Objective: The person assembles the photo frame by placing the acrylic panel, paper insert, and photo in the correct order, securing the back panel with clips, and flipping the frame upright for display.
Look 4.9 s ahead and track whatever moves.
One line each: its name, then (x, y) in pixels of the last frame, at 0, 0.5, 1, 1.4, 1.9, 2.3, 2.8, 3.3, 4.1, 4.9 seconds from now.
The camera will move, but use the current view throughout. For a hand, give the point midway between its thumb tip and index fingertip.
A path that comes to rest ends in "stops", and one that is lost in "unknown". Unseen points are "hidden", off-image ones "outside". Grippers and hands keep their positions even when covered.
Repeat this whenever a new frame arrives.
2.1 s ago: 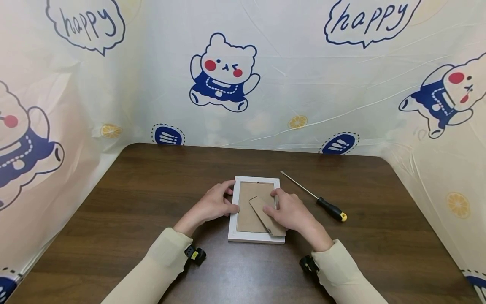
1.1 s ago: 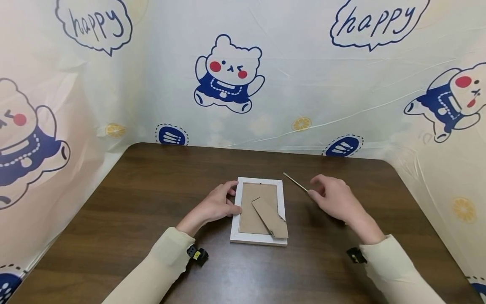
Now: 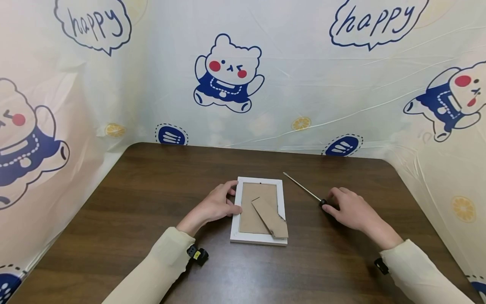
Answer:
screwdriver with black and yellow handle: (318, 198) (318, 198) (322, 196) (323, 195) (315, 192) (308, 192) (303, 192) (303, 193) (302, 197) (305, 186)
right hand: (319, 203) (318, 205) (323, 203) (322, 200) (308, 194) (303, 194) (298, 195) (295, 196) (291, 197) (290, 188)

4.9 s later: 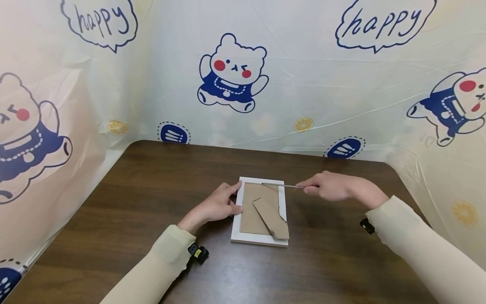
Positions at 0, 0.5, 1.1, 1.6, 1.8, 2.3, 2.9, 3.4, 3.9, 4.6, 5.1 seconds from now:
screwdriver with black and yellow handle: (308, 187) (305, 177) (301, 168) (298, 166) (298, 168) (299, 170) (300, 176) (301, 180) (302, 185) (302, 195) (302, 200)
right hand: (292, 189) (292, 183) (289, 174) (284, 172) (284, 174) (281, 179) (281, 183) (281, 187) (281, 191) (284, 198) (284, 204)

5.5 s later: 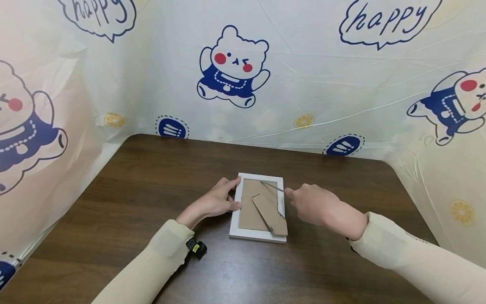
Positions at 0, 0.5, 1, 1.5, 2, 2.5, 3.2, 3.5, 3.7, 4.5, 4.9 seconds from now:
screwdriver with black and yellow handle: (301, 199) (300, 203) (299, 205) (299, 208) (298, 211) (297, 213) (296, 214) (296, 215) (295, 215) (297, 213) (301, 205)
right hand: (283, 200) (285, 206) (288, 206) (288, 206) (287, 208) (286, 209) (285, 210) (285, 211) (285, 211) (283, 212) (285, 205)

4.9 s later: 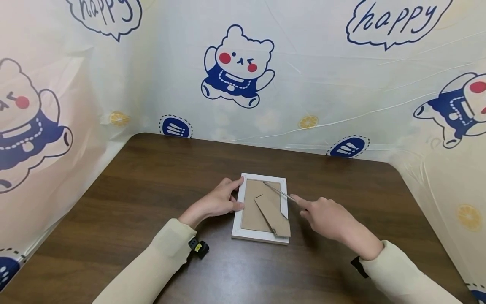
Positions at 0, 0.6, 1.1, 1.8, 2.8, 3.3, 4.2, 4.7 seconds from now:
screwdriver with black and yellow handle: (305, 206) (313, 194) (298, 204) (287, 216) (284, 222) (283, 224) (272, 230) (272, 227)
right hand: (289, 206) (295, 194) (286, 211) (277, 224) (273, 228) (273, 231) (263, 230) (262, 231)

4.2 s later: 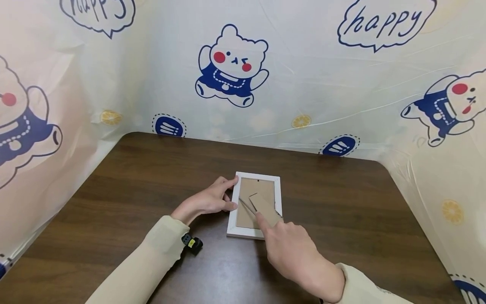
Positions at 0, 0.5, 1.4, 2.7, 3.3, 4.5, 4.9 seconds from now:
screwdriver with black and yellow handle: (267, 227) (267, 225) (271, 220) (276, 212) (280, 206) stops
right hand: (258, 228) (257, 229) (258, 219) (262, 211) (266, 206) (270, 208) (271, 209)

